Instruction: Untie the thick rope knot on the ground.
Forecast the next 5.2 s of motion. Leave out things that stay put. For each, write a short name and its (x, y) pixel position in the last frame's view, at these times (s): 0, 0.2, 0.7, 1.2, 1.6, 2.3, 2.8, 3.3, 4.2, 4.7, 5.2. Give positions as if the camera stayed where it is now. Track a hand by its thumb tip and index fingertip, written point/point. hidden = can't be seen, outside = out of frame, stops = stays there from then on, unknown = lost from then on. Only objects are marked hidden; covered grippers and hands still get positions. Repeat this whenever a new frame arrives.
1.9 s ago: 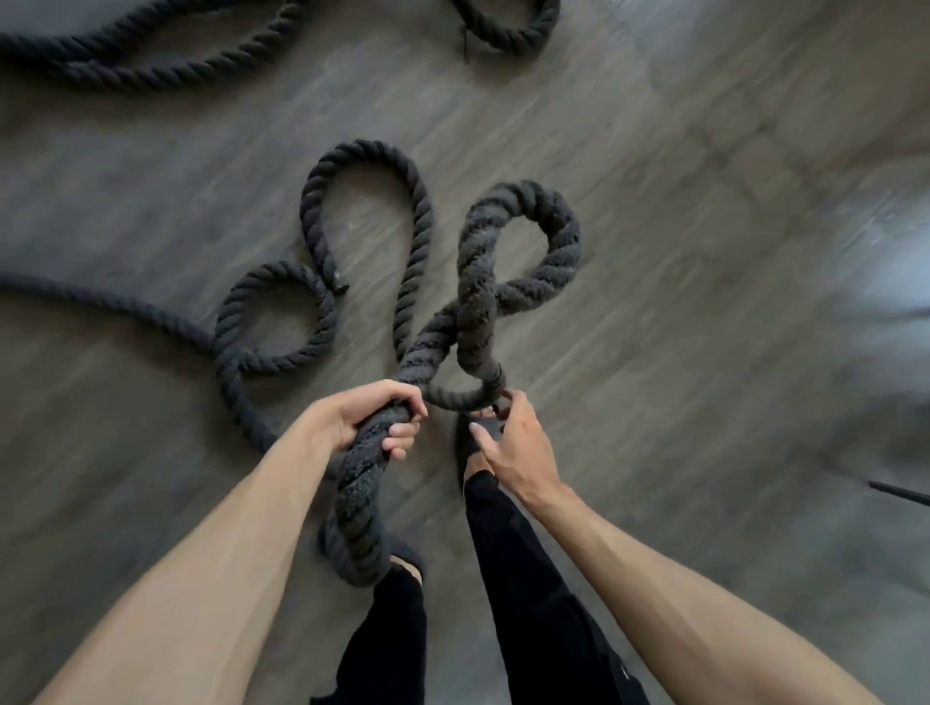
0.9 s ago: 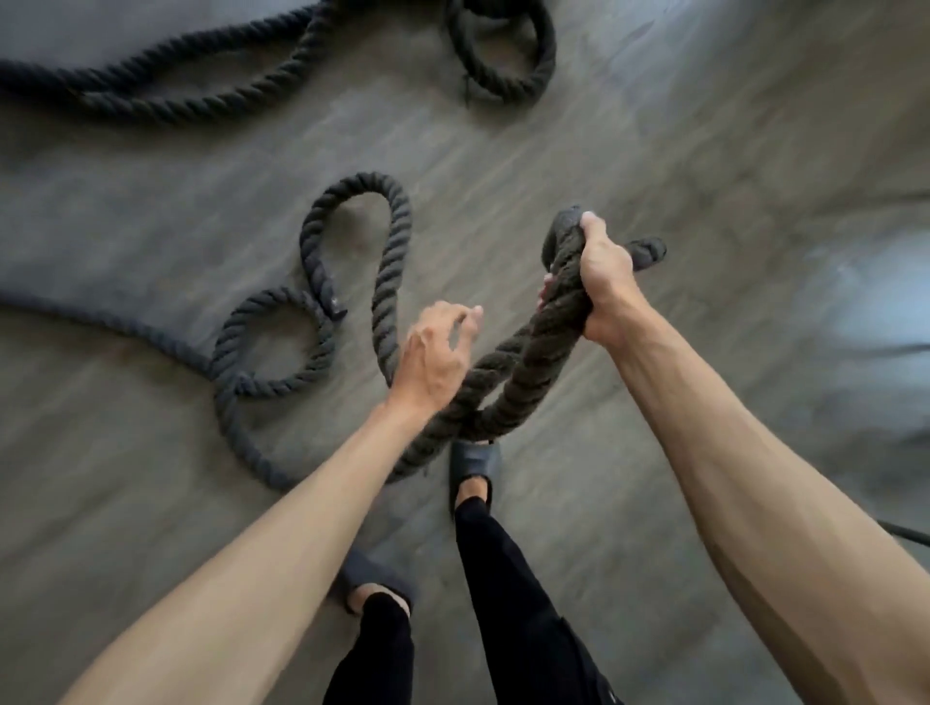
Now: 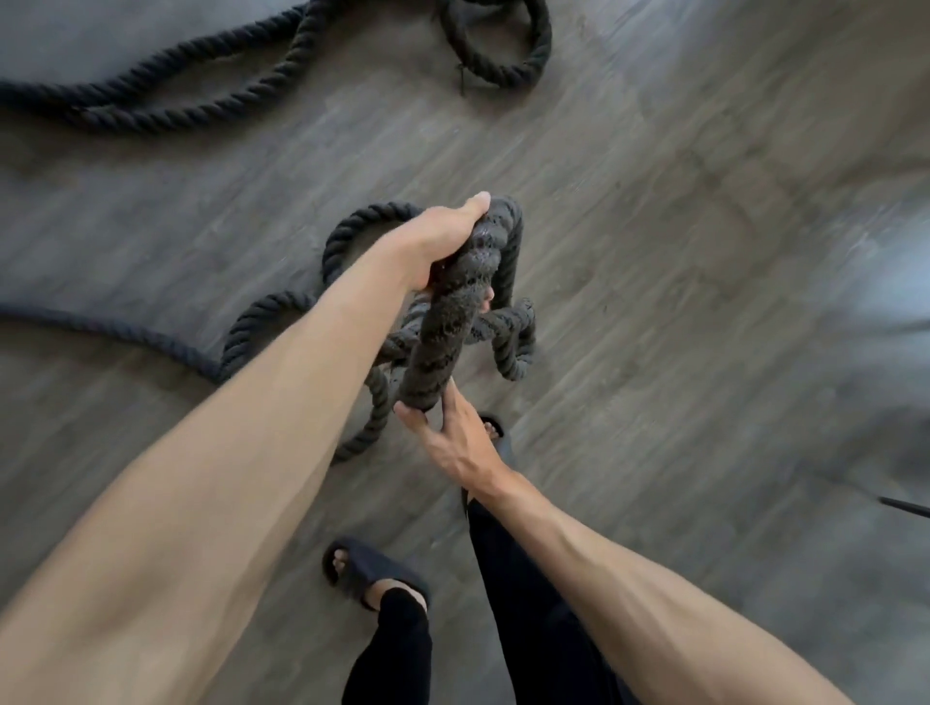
thick black twisted rope: (448, 320) (473, 281) (418, 250) (440, 223) (447, 201) (426, 178) (506, 236) (496, 273) (559, 177) (610, 143) (583, 165)
left hand: (490, 200)/(483, 260) (451, 195)/(466, 237) (365, 228)/(402, 294) (462, 128)/(472, 185) (394, 222)/(420, 287) (500, 55)/(478, 36) (483, 213)/(486, 212) (493, 269)/(481, 254) (451, 225)/(436, 213) (619, 155)/(587, 154) (568, 62)/(576, 109)
right hand: (399, 400)/(416, 365) (436, 314)/(433, 321) (519, 175)/(456, 213) (379, 303)/(390, 283) (504, 90)/(465, 165) (354, 210)/(367, 218) (505, 294)/(503, 294) (504, 268)/(515, 294) (669, 143)/(677, 168) (725, 61)/(681, 101) (567, 198)/(576, 213)

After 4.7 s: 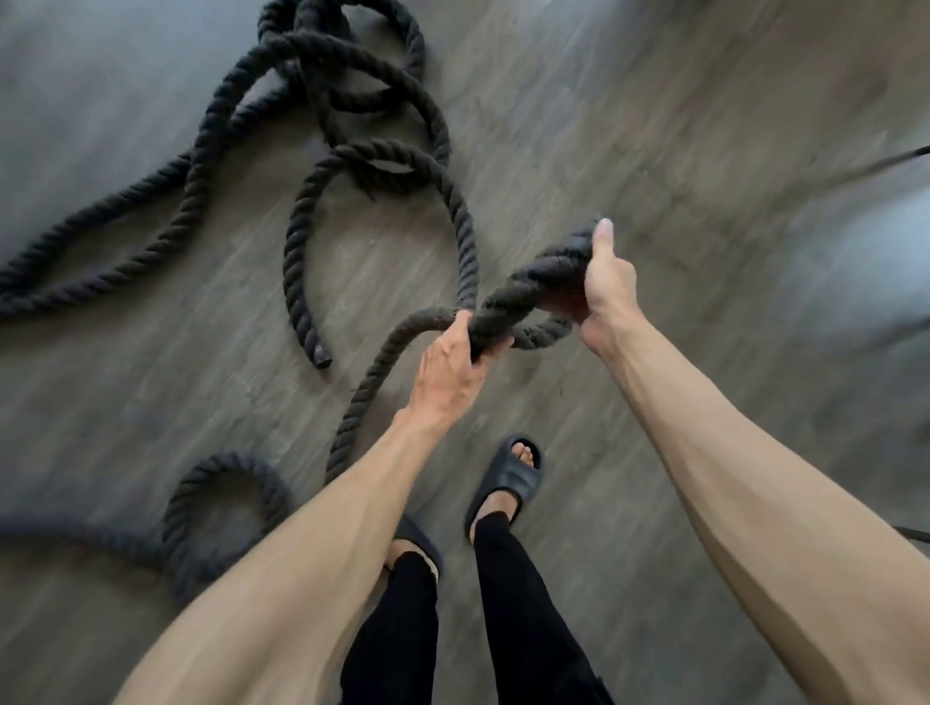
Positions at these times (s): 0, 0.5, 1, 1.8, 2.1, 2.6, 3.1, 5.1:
thick black twisted rope: (501, 308) (475, 346) (500, 345) (419, 369) (422, 328) (293, 400) (362, 384) (346, 408)
left hand: (508, 338)/(478, 330) (434, 250)/(458, 283) (458, 369)/(486, 411) (377, 338)/(394, 387) (369, 357)/(411, 415) (255, 234)/(234, 241) (197, 339)/(216, 327) (308, 392)/(321, 413)
right hand: (598, 224)/(565, 255) (457, 409)/(479, 397) (592, 220)/(547, 249) (460, 236)/(457, 281) (534, 148)/(505, 191) (408, 379)/(406, 387) (425, 408)/(421, 416) (352, 338)/(336, 324)

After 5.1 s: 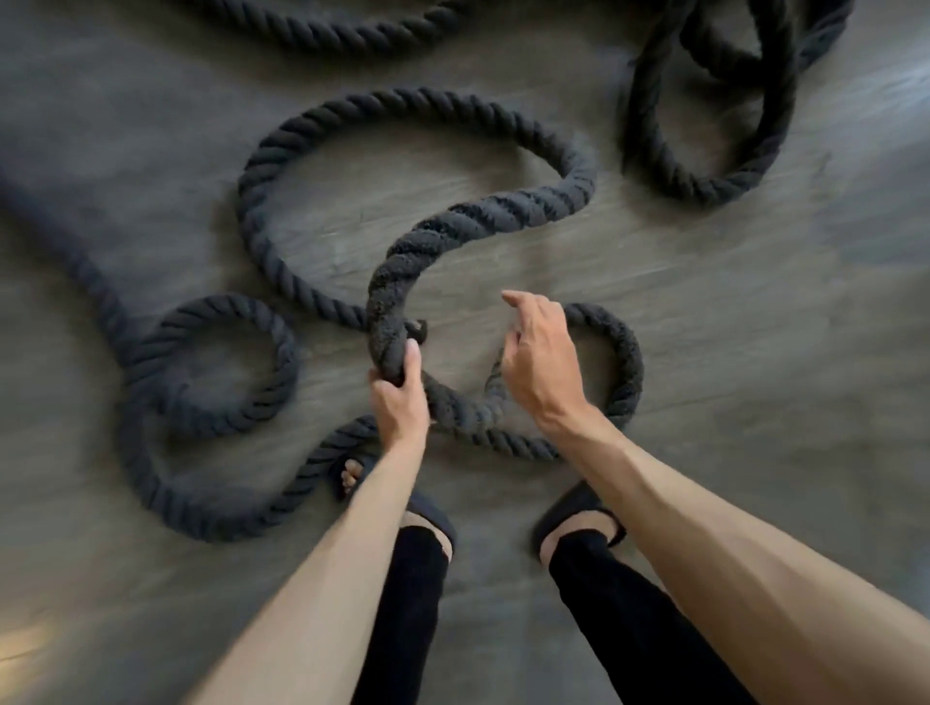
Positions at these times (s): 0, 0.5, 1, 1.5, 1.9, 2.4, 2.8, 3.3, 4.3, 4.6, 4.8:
thick black twisted rope: (436, 395) (462, 394) (539, 401) (539, 340) (445, 276) (470, 210) (525, 106) (328, 283) (204, 133) (278, 126) (320, 124)
left hand: (412, 344)/(400, 370) (420, 331)/(420, 354) (528, 348)/(523, 370) (498, 342)/(497, 348) (475, 99)/(405, 96) outside/(566, 29) (545, 124)/(569, 104) (301, 192)/(360, 153) (28, 186)/(26, 132) (111, 221)/(82, 193) (206, 210)/(176, 194)
right hand: (515, 329)/(508, 295) (519, 411)/(537, 382) (574, 324)/(575, 320) (532, 249)/(556, 222) (481, 323)/(478, 291) (693, 4)/(560, 55) outside (334, 271)/(367, 246) (241, 187)/(278, 162) (327, 257)/(352, 249) (395, 248)/(414, 244)

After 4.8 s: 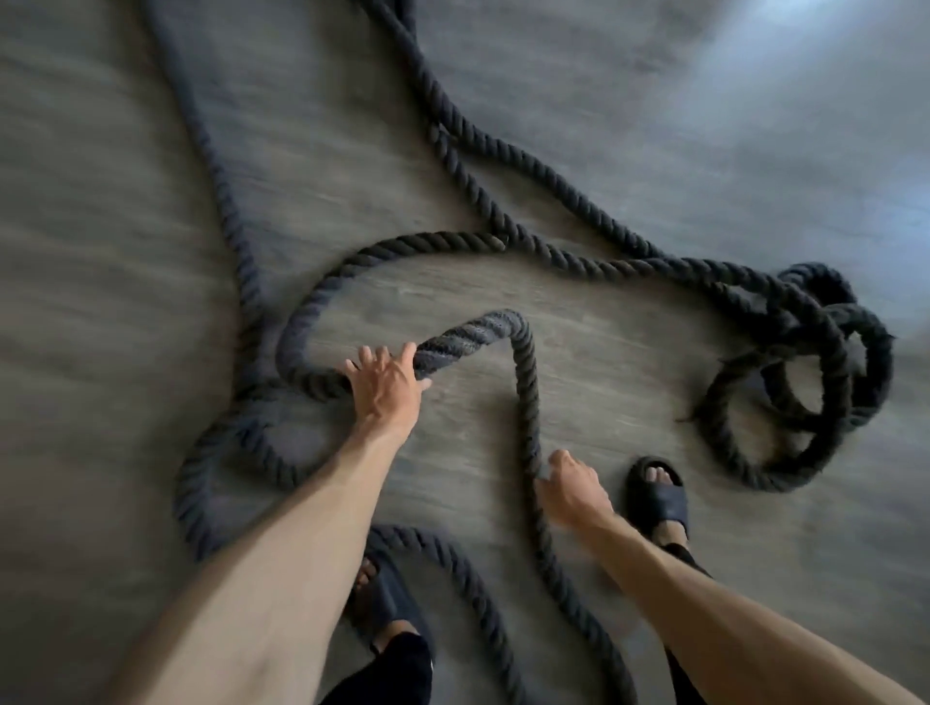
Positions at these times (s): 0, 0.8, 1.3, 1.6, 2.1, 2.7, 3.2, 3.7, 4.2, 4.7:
thick black twisted rope: (520, 342) (583, 526) (579, 575) (450, 657) outside outside outside (521, 617) (613, 671) (524, 690)
left hand: (427, 377)/(409, 351) (461, 565)/(430, 564) (454, 543)/(438, 557) (480, 690)/(449, 683) outside outside outside (542, 671)/(496, 640) outside/(580, 696) outside
right hand: (545, 478)/(553, 473) (591, 551)/(599, 540) (571, 614)/(596, 597) (568, 692)/outside outside outside outside (582, 698)/outside (627, 654)/(605, 663) (534, 659)/(527, 685)

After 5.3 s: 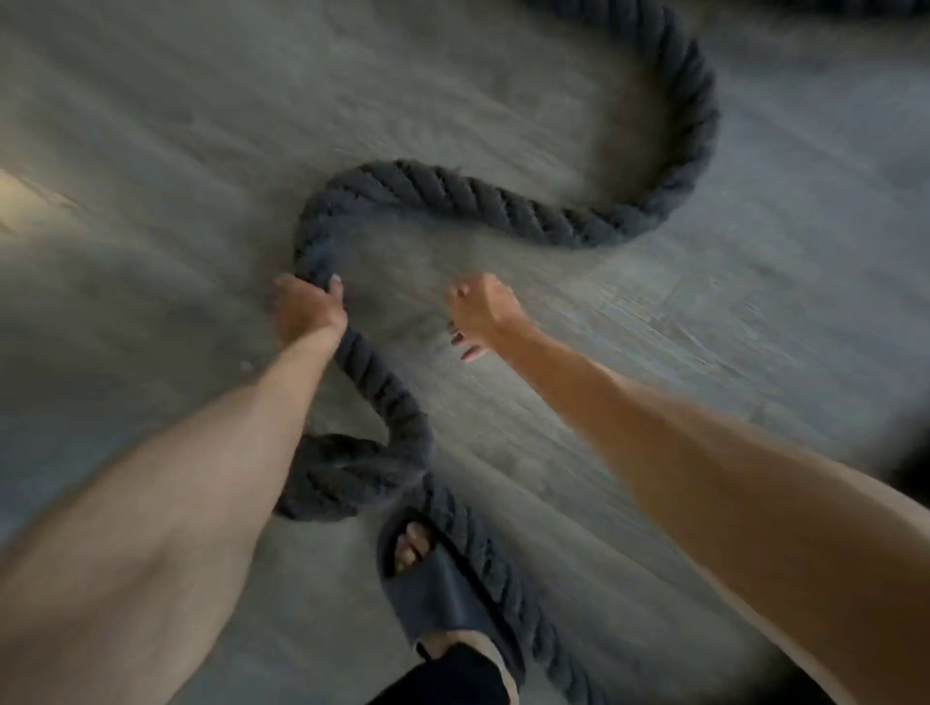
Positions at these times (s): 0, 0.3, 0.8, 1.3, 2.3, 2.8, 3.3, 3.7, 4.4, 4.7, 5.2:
thick black twisted rope: (371, 371) (308, 421) (381, 479) outside outside outside outside outside outside outside hidden
left hand: (328, 275)/(275, 281) (259, 334)/(214, 331) (365, 507)/(330, 503) (440, 516)/(450, 474) outside outside outside outside unknown
right hand: (451, 297)/(451, 324) (440, 395)/(438, 403) (496, 597)/(512, 581) outside outside outside outside outside outside outside outside

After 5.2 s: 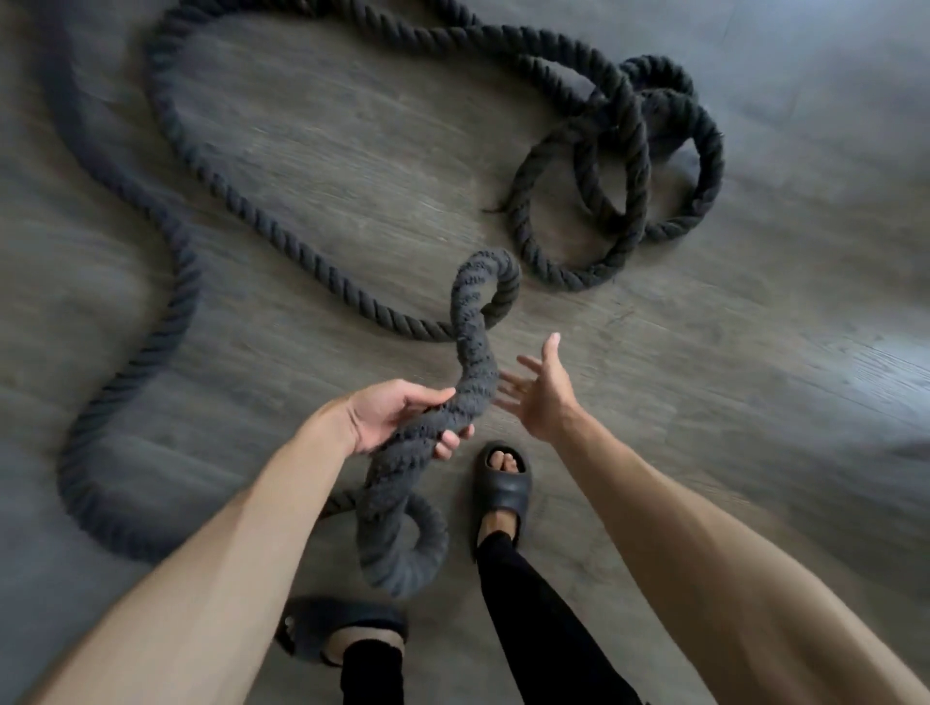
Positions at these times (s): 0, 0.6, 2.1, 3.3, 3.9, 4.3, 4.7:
thick black twisted rope: (458, 407) (552, 371) (503, 23) (331, 99) (327, 157) (366, 116) (409, 55)
left hand: (461, 398)/(477, 424) (512, 416)/(523, 410) (488, 17)/(464, 1) (253, 126)/(269, 102) (241, 57)/(243, 17) outside outside
right hand: (551, 335)/(512, 360) (498, 278)/(512, 305) outside/(432, 44) (374, 95)/(369, 92) (394, 167)/(395, 171) (420, 222)/(420, 265) (403, 105)/(398, 131)

